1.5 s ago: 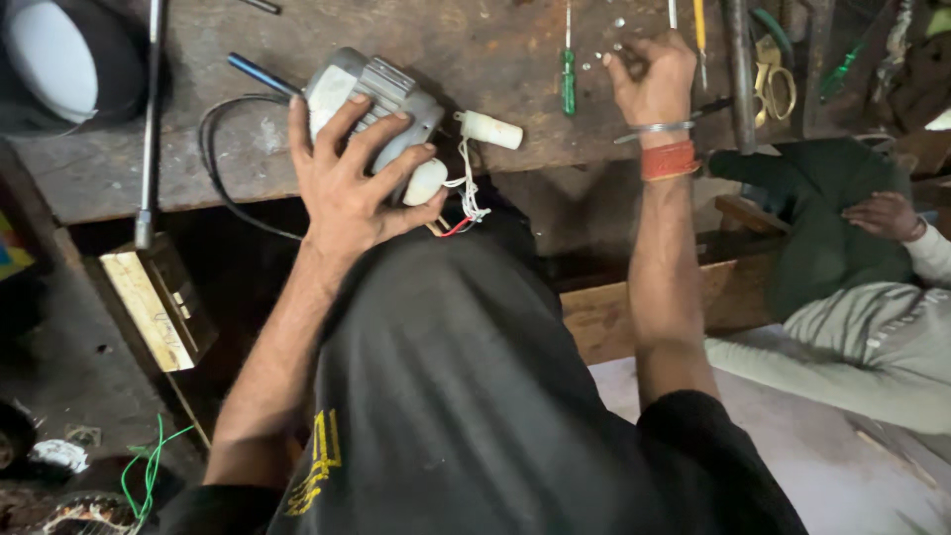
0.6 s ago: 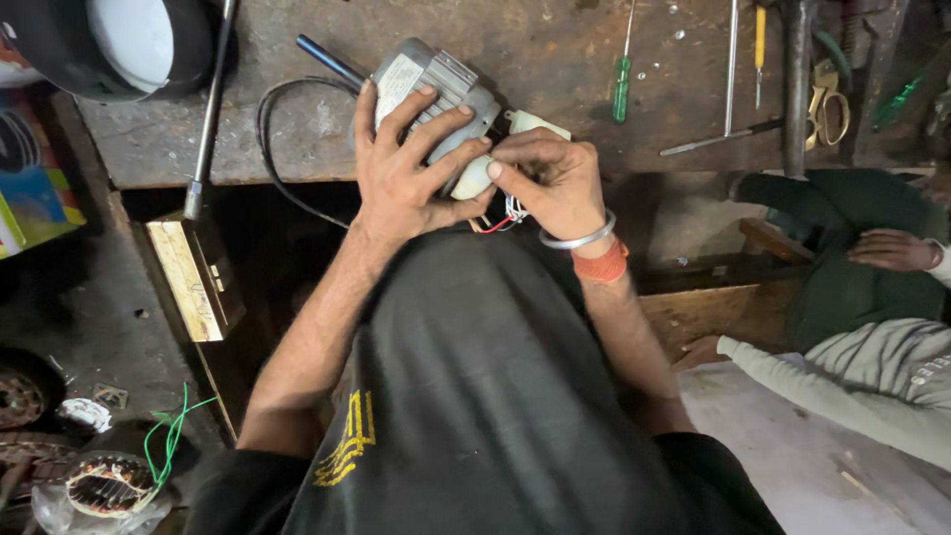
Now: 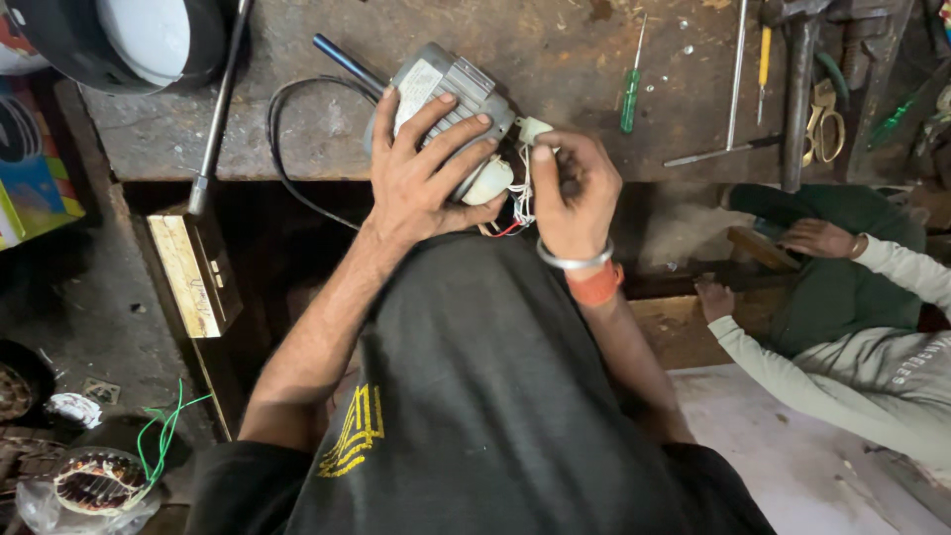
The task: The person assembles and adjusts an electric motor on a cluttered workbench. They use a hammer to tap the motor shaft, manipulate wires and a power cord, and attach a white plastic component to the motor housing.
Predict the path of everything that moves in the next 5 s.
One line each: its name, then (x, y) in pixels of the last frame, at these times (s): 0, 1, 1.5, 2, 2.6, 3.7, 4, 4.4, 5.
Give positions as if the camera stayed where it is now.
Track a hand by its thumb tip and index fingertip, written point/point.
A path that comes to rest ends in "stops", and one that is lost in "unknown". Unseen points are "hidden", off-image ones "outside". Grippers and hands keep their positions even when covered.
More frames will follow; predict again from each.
grey electric motor: (443, 107) (443, 96) (444, 100) (460, 104) (463, 105) (490, 103) (499, 99) (480, 102) (492, 99)
white cylindrical capacitor: (536, 132) (536, 132) (536, 132) (536, 132) (536, 132) (546, 139) (545, 161) (549, 143) (530, 155)
left hand: (499, 189)/(489, 144) (505, 184)/(477, 150) (506, 183)/(477, 150) (516, 190)/(483, 150) (510, 184)/(484, 149) (530, 151)/(456, 29) (516, 152)/(447, 42) (497, 164)/(419, 52) (499, 154)/(451, 58)
right hand: (531, 148)/(539, 134) (526, 130)/(539, 105) (510, 157)/(519, 148) (517, 153)/(521, 152) (521, 164)/(526, 154) (575, 153)/(581, 108) (581, 169)/(594, 126) (563, 169)/(587, 140) (543, 177)/(565, 138)

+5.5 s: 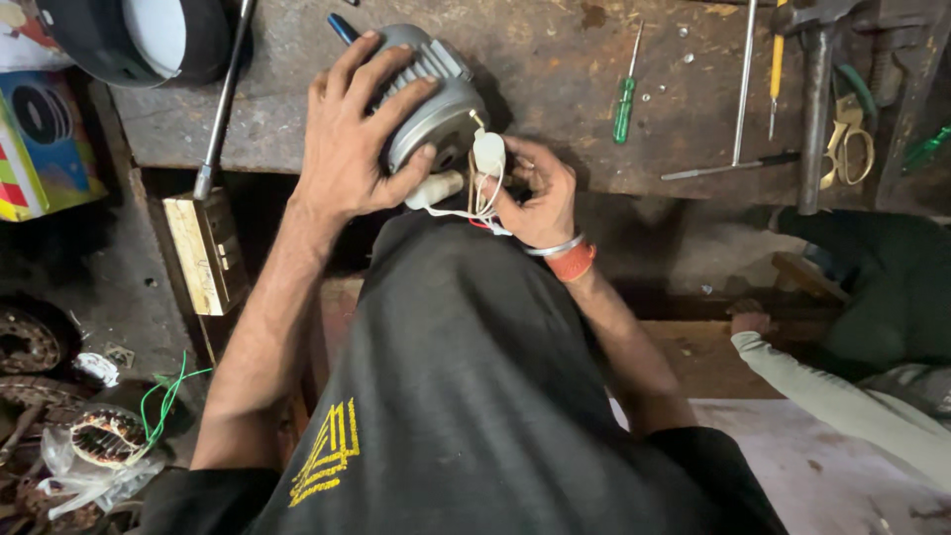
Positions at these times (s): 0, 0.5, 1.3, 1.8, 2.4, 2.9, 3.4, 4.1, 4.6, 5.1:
grey electric motor: (419, 98) (415, 99) (410, 103) (410, 99) (398, 104) (381, 101) (374, 98) stops
white cylindrical capacitor: (489, 155) (481, 144) (471, 141) (458, 132) stops
small metal nut: hidden hidden hidden (670, 87) (601, 110) (448, 111) (438, 103) (451, 97) stops
left hand: (430, 151)/(425, 83) (441, 141)/(412, 81) (454, 126)/(395, 78) (446, 124)/(390, 83) (438, 123)/(381, 79) (429, 119)/(365, 64) (426, 113)/(361, 59) stops
right hand: (485, 175)/(503, 136) (479, 170)/(494, 129) (472, 173)/(487, 122) (661, 98)/(670, 84) (577, 119)/(583, 104) (458, 125)/(465, 111) (445, 112)/(457, 102) (489, 76)/(497, 22) (483, 59)/outside (477, 61)/(497, 5)

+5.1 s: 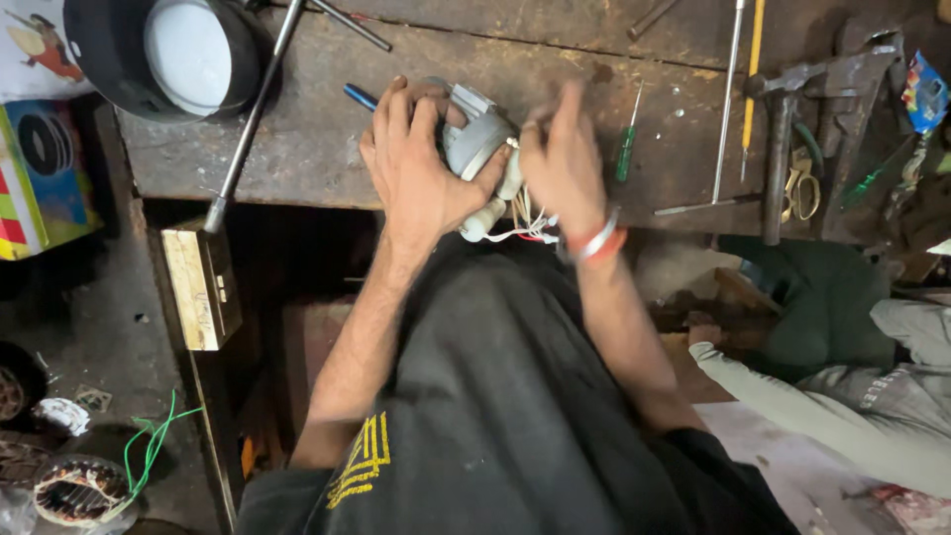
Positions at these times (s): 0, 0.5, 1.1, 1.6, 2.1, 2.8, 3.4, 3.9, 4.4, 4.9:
grey electric motor: (461, 134) (454, 138) (454, 137) (483, 130) (488, 129) (451, 132) (422, 128) (416, 124) (420, 124) (420, 135)
slim T-handle socket wrench: (728, 101) (728, 101) (728, 101) (728, 101) (727, 103) (637, 242) (584, 242) (601, 240) (602, 232) (599, 246)
left hand: (503, 149)/(453, 109) (500, 148)/(449, 111) (504, 146)/(451, 112) (525, 144)/(508, 107) (541, 170)/(527, 128) (519, 178)/(496, 126) (501, 175)/(494, 126) stops
right hand: (545, 113)/(567, 68) (526, 139)/(534, 131) (523, 140)/(533, 135) (686, 153)/(689, 143) (709, 186)/(746, 148) (708, 321)/(724, 302) (668, 317)/(653, 306) (668, 315)/(671, 289) (691, 302)/(676, 290) (666, 311)/(667, 286)

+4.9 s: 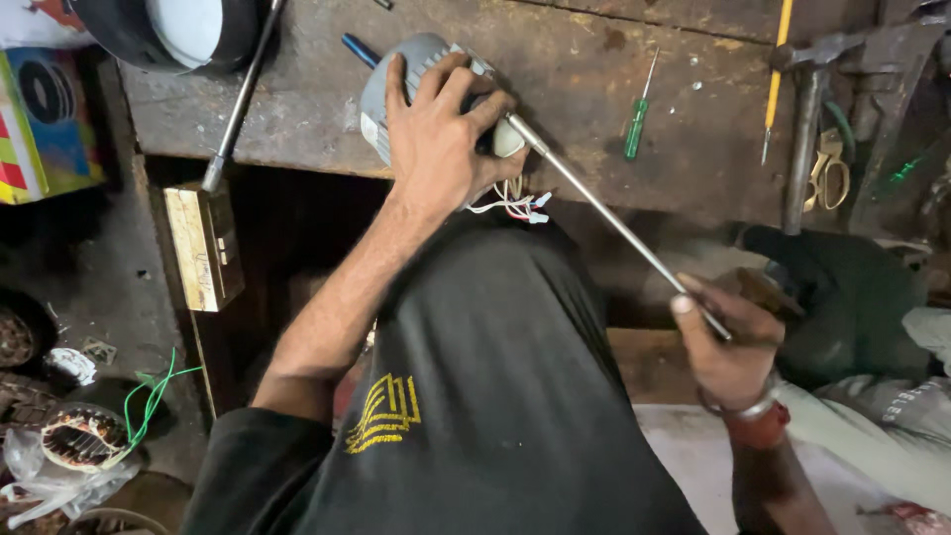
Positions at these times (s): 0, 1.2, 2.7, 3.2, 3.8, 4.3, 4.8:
grey electric motor: (434, 101) (457, 89) (467, 96) (460, 106) (464, 109) (469, 112) (452, 100)
slim T-handle socket wrench: (617, 223) (572, 297) (562, 292) (551, 293) (556, 288) (552, 297) (607, 334)
left hand: (515, 143)/(508, 93) (530, 137)/(523, 95) (459, 222)/(496, 154) (470, 199)/(495, 148) (466, 198)/(494, 141) (468, 202)/(493, 145) (469, 215)/(501, 134)
right hand: (684, 294)/(687, 267) (660, 362)/(655, 374) (660, 372)/(674, 365) (661, 386)/(647, 373) (674, 366)/(683, 337) (642, 398)/(648, 378) (721, 420)/(719, 414)

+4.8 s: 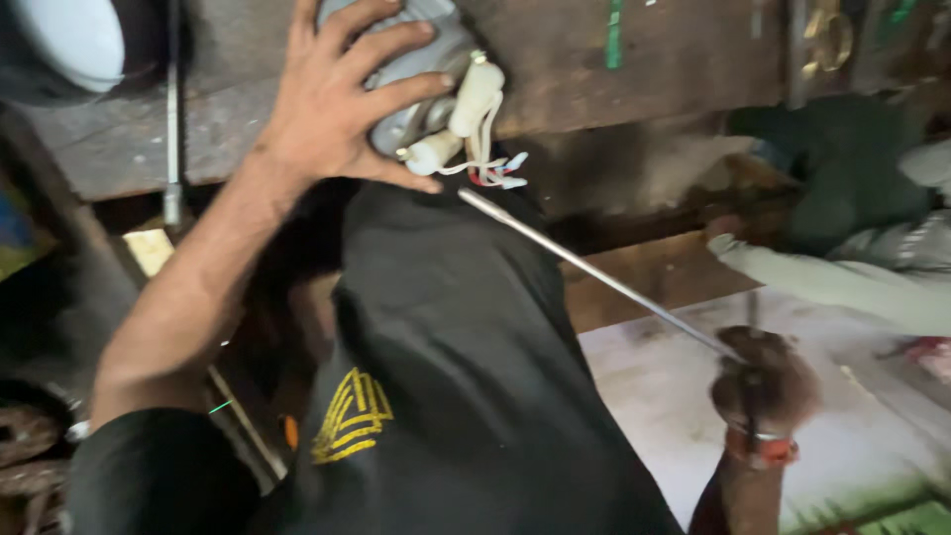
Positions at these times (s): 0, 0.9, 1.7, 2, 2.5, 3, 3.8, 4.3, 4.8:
grey electric motor: (395, 67) (392, 94) (462, 111) stops
slim T-handle socket wrench: (602, 278) outside (784, 136) stops
dark grey bowl-shaped motor cover: (74, 42) hidden (105, 109) (88, 195) (672, 281) (908, 51) (885, 61) stops
black power cord: hidden hidden hidden hidden hidden (593, 181) (644, 266) (768, 279) (809, 317)
left hand: (429, 184)/(438, 84) (440, 157)/(352, 82) (184, 132)/(70, 129) (178, 197)/(124, 216) (620, 351)/(586, 322) (628, 200)/(588, 189) (628, 238)/(634, 243) (736, 300)/(708, 261) (730, 297)/(695, 309)
right hand: (745, 341)/(742, 335) (716, 99)/(729, 67) (525, 190)/(542, 168) (567, 184)/(578, 170) (732, 267)/(699, 218) (948, 82)/(932, 46) (686, 277)/(691, 260) (855, 304)/(845, 280) (917, 350)/(915, 324)

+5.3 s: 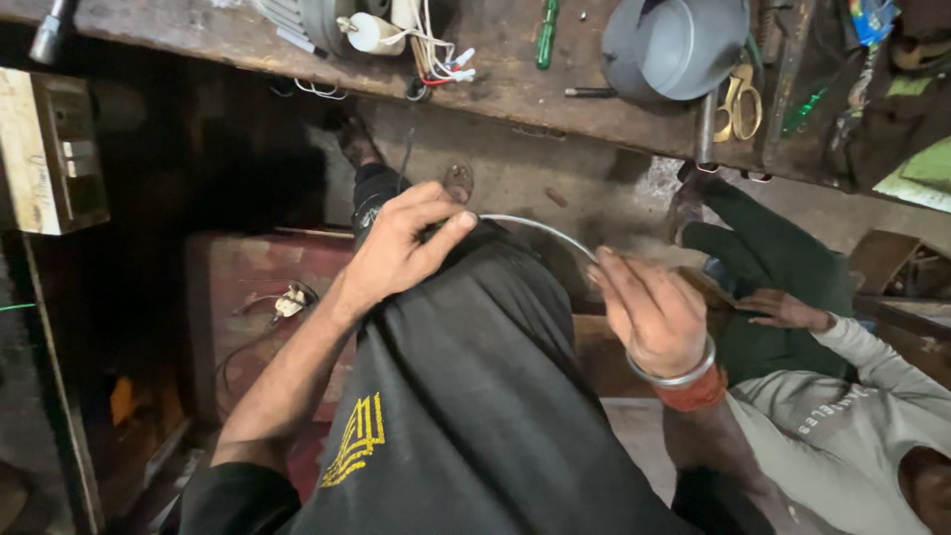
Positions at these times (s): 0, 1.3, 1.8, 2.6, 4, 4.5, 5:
dark grey bowl-shaped motor cover: (676, 45) (701, 73) (541, 202) (486, 214) (472, 211) (458, 212) (445, 207)
black power cord: (520, 221) (444, 199) (446, 229) (492, 264) (375, 212) (368, 211) (378, 183)
left hand: (471, 221)/(469, 215) (435, 212)/(457, 187) (437, 246)/(457, 210) (485, 279)/(493, 252) (489, 280)/(501, 263) (469, 287)/(494, 275) (483, 281)/(507, 268)
right hand: (593, 274)/(601, 250) (728, 130)/(758, 104) (589, 230)/(591, 169) (529, 251)/(564, 164) (517, 248)/(555, 158) (504, 247)/(545, 157) (503, 248)/(533, 141)

